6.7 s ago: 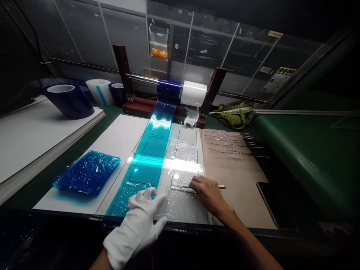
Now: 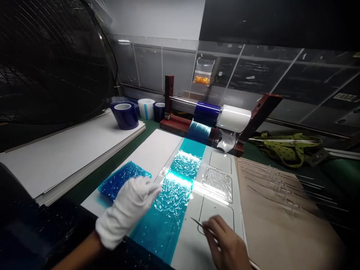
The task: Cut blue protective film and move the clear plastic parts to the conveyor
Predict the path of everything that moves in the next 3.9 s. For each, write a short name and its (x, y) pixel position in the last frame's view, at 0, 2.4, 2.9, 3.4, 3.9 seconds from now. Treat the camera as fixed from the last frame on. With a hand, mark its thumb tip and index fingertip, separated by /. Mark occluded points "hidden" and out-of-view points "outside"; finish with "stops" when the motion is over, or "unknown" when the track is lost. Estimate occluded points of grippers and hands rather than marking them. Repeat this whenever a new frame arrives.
craft knife: (218, 238) hidden (194, 178) (213, 188) (210, 213)
blue film-covered piece: (157, 234) (124, 180) (122, 183) stops
left hand: (162, 188)/(157, 195) (118, 165)/(117, 162) (166, 178)/(165, 176) unknown

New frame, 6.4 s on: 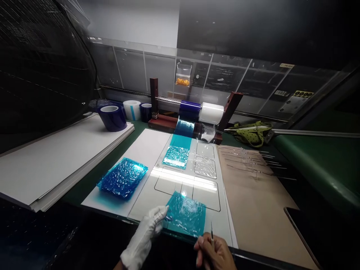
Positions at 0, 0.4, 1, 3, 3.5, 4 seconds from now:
craft knife: (213, 243) (217, 231) (233, 213) (267, 207) stops
blue film-covered piece: (186, 214) (127, 174) (123, 178) stops
left hand: (170, 209)/(173, 212) (113, 172)/(114, 169) (115, 162)/(98, 154) unknown
right hand: (197, 232)/(195, 249) (207, 225)/(205, 228) (228, 207)/(224, 207) outside outside unknown

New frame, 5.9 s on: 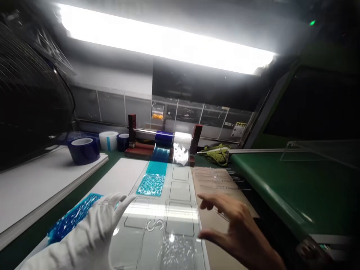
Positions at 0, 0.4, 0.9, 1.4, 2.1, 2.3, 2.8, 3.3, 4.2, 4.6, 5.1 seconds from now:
craft knife: (232, 222) (232, 222) (232, 222) (232, 222) (232, 222) (232, 222) (232, 222) (232, 222) outside outside outside
clear plastic panel: hidden (128, 251) (133, 258) (141, 249) outside (118, 268) outside outside outside outside outside
clear plastic panel: hidden (187, 257) outside (176, 254) outside (184, 252) (142, 227) (137, 234) stops
right hand: (192, 238)/(193, 199) outside/(193, 211) outside/(185, 225) outside/(173, 210) outside/(180, 226) outside/(181, 211) (129, 251)/(142, 199) (219, 210)/(220, 212) outside outside outside

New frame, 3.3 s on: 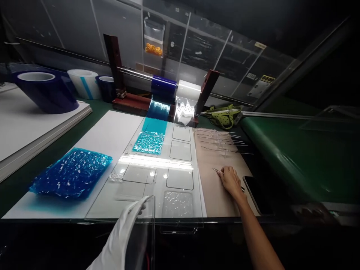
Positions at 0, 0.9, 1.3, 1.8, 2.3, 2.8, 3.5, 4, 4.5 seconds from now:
craft knife: (229, 180) (218, 248) (221, 252) (228, 255) (229, 188) stops
clear plastic panel: (142, 234) (199, 247) (201, 248) (209, 240) (188, 237) (177, 217) (179, 174) stops
left hand: (145, 232)/(144, 193) (185, 228)/(198, 205) (187, 222)/(202, 207) (201, 252)/(209, 199) (163, 208)/(195, 213) (153, 195)/(194, 200) (152, 210)/(181, 218) (141, 213)/(174, 216) (103, 260)/(118, 230)
right hand: (220, 170)/(220, 172) outside/(222, 265) outside/(226, 267) outside/(231, 263) (219, 186)/(218, 178) (173, 243)/(179, 185) (181, 183)/(183, 156) (158, 173)/(159, 156) (123, 174)/(121, 181)

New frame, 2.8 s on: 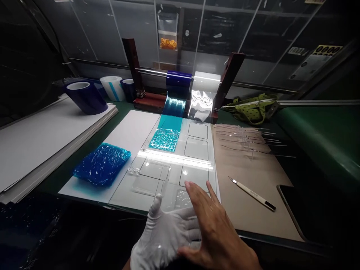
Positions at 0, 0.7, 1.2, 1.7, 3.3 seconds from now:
clear plastic panel: (183, 221) (191, 173) (188, 173) (188, 173) hidden
clear plastic panel: (150, 181) (150, 181) (150, 181) (149, 180) (192, 207)
left hand: (159, 193)/(205, 204) (159, 208)/(189, 222) (146, 210)/(181, 219) (108, 248)/(126, 222) (185, 230)/(190, 179)
right hand: (179, 248)/(187, 186) (194, 183)/(196, 154) (168, 170)/(170, 153) (132, 169)/(132, 176) (214, 207)/(206, 216)

